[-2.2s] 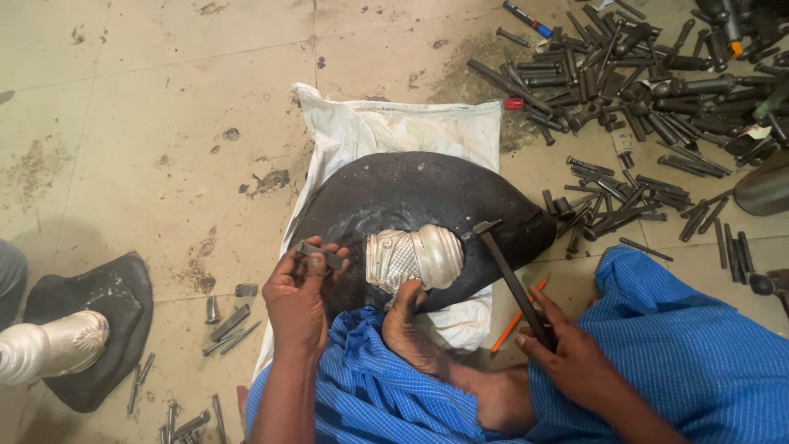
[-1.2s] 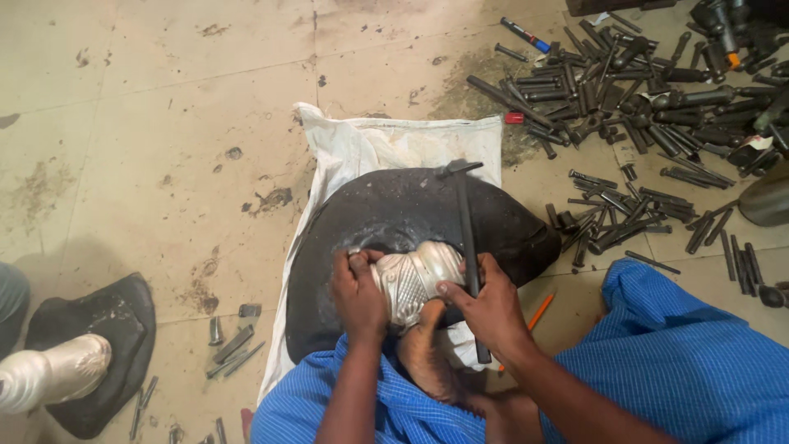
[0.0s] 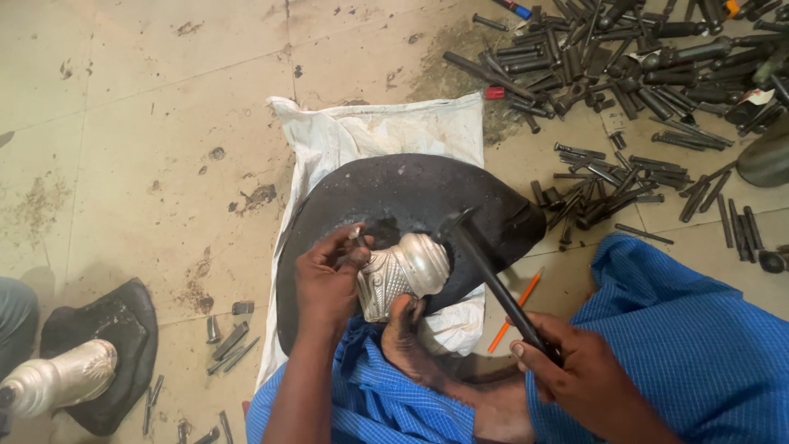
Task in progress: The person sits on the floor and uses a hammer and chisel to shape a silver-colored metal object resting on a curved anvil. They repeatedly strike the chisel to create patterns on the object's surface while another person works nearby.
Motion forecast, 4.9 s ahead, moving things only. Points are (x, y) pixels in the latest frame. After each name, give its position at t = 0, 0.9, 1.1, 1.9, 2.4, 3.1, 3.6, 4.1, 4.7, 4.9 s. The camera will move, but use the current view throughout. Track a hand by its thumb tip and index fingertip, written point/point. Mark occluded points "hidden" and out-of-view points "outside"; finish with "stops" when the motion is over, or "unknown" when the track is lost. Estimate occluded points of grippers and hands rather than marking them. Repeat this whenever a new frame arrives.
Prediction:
black-handled hammer: (496, 281) (489, 236) (516, 125) (579, 88) (437, 222) (442, 192) (471, 199) (495, 236) (510, 211) (451, 274)
small steel chisel: (357, 237) (376, 239) (379, 239) (379, 235) (380, 233) (382, 232) (385, 242) (382, 249) (387, 247) (390, 249)
left hand: (368, 249)/(364, 226) (384, 248)/(385, 238) (387, 248)/(386, 235) (386, 244)/(385, 233) (388, 241)/(386, 230) (385, 239)/(381, 228) (388, 253)/(387, 237) (386, 259)/(386, 242) stops
right hand: (516, 349)/(509, 328) (535, 308)/(529, 253) (574, 245)/(571, 164) (605, 197)/(613, 113) (491, 282)/(465, 228) (513, 269)/(497, 215) (521, 293)/(503, 245) (541, 313)/(541, 261) (548, 321)/(557, 275) (519, 352)/(509, 315)

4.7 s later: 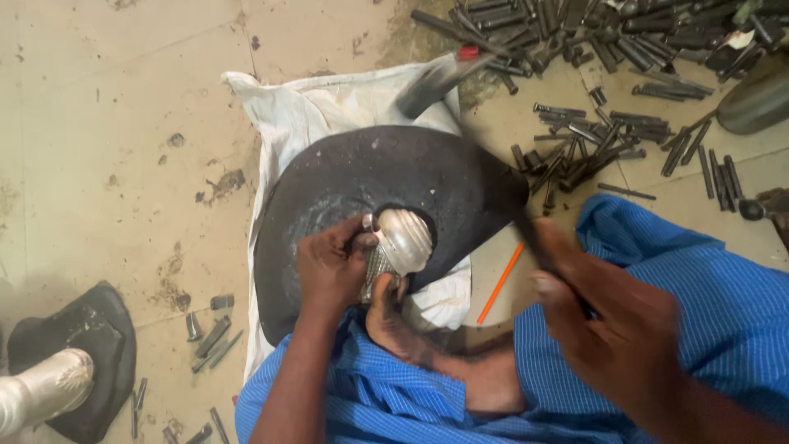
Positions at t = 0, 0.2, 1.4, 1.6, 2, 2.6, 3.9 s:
black-handled hammer: (493, 175) (436, 247) (459, 258) (445, 275) (448, 285) (413, 189) (545, 243)
small steel chisel: (369, 224) (372, 226) (376, 253) (376, 256) (375, 268) (318, 220) (361, 199)
patterned silver ornament: (397, 249) (397, 249) (397, 249) (397, 249) (397, 249) (373, 242) (371, 231)
left hand: (368, 238)/(366, 216) (372, 238)/(371, 219) (367, 262)/(373, 243) (365, 262)/(372, 246) (367, 274)/(376, 255) (318, 219)/(327, 220) (368, 206)/(365, 195)
right hand: (537, 286)/(544, 238) (510, 319)/(498, 283) (527, 331)/(527, 308) (514, 332)/(502, 308) (524, 342)/(513, 312) (415, 240)/(421, 233) (565, 280)/(563, 265)

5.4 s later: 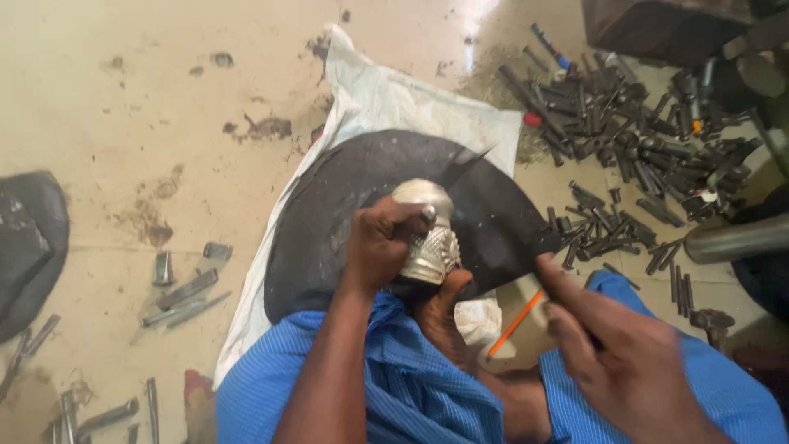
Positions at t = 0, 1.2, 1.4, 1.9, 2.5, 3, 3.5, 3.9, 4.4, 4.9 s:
black-handled hammer: (512, 234) (567, 270) (553, 274) (540, 263) (616, 201) (502, 250) (631, 227) (621, 255) (611, 259) (603, 262)
left hand: (415, 222)/(427, 208) (413, 211)/(420, 201) (413, 213)/(421, 206) (411, 214)/(423, 204) (411, 216)/(420, 201) (412, 220)/(421, 203) (416, 226)/(424, 209) (419, 220)/(424, 209) (420, 234)/(431, 215) (421, 240)/(433, 219)
right hand: (548, 319)/(548, 262) (582, 359)/(592, 319) (574, 361)/(583, 321) (575, 356)/(580, 312) (655, 322)/(642, 317) (568, 327)/(570, 285) (580, 336)/(590, 298) (590, 357)/(620, 302) (637, 363)/(658, 312) (619, 372)/(634, 335)

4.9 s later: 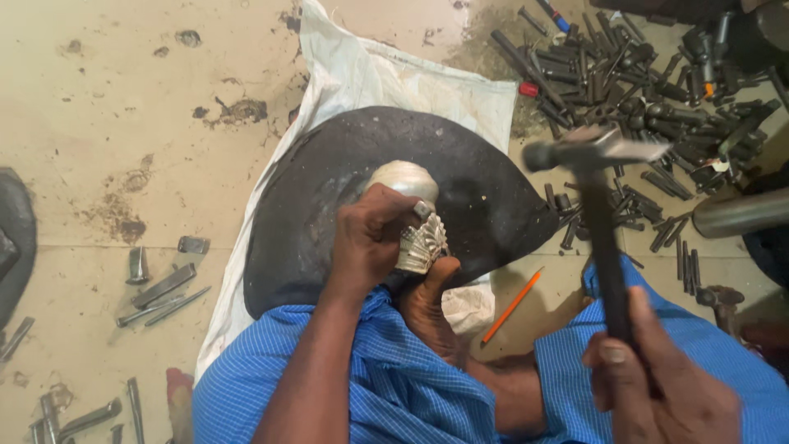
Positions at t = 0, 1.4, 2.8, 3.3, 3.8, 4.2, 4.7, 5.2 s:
black-handled hammer: (604, 241) hidden (595, 272) (604, 228) (635, 202) (487, 233) (501, 237) (566, 244)
small steel chisel: (422, 211) (432, 224) (407, 202) (408, 189) (402, 194) (405, 198) (415, 205) (415, 203)
left hand: (410, 224)/(421, 202) (415, 238)/(429, 212) (401, 213)/(411, 198) (402, 199)/(414, 182) (393, 200)/(407, 188) (392, 211)/(409, 188) (404, 214)/(414, 189) (404, 215)/(416, 192)
right hand: (620, 356)/(637, 316) (660, 365)/(688, 327) (586, 356)/(616, 314) (606, 341)/(629, 294) (634, 343)/(651, 290) (560, 314)/(565, 262) (569, 312)/(571, 267) (578, 345)/(597, 298)

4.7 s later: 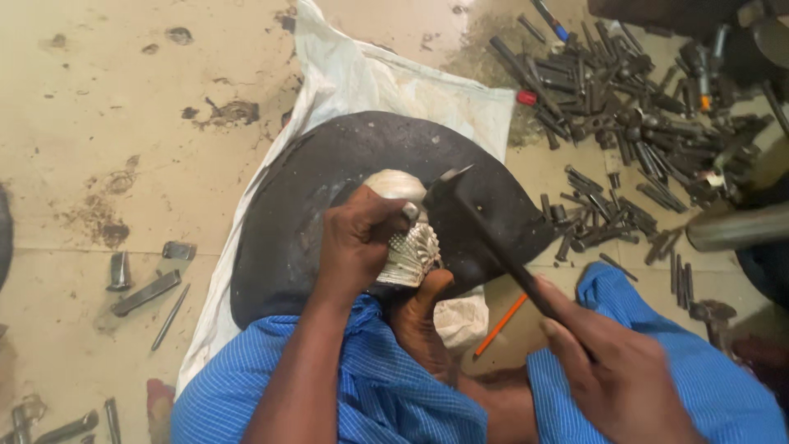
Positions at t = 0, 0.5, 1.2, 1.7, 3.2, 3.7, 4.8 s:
black-handled hammer: (496, 249) (561, 257) (753, 411) (532, 261) (536, 253) (540, 277) (506, 292)
small steel chisel: (409, 213) (410, 212) (425, 225) (424, 223) (425, 218) (324, 184) (386, 206)
left hand: (398, 222)/(409, 197) (398, 224)/(411, 201) (407, 246)/(421, 215) (404, 230)/(415, 208) (394, 237)/(419, 206) (341, 202)/(343, 189) (388, 221)/(397, 206)
right hand: (563, 328)/(566, 281) (571, 359)/(591, 312) (631, 357)/(646, 314) (564, 352)/(575, 305) (556, 352)/(565, 304) (560, 360)/(562, 319) (520, 350)/(510, 324)

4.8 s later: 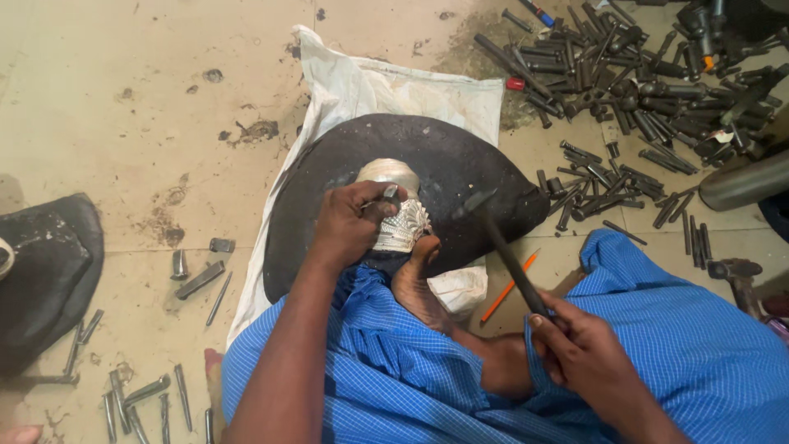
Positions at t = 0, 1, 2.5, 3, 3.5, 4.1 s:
black-handled hammer: (512, 264) hidden (552, 192) (455, 232) (732, 140) (516, 158)
right hand: (528, 316)/(520, 295) (564, 299)/(558, 245) (590, 307)/(603, 255) (543, 303)/(545, 259) (658, 306)/(682, 259) (546, 299)/(551, 241)

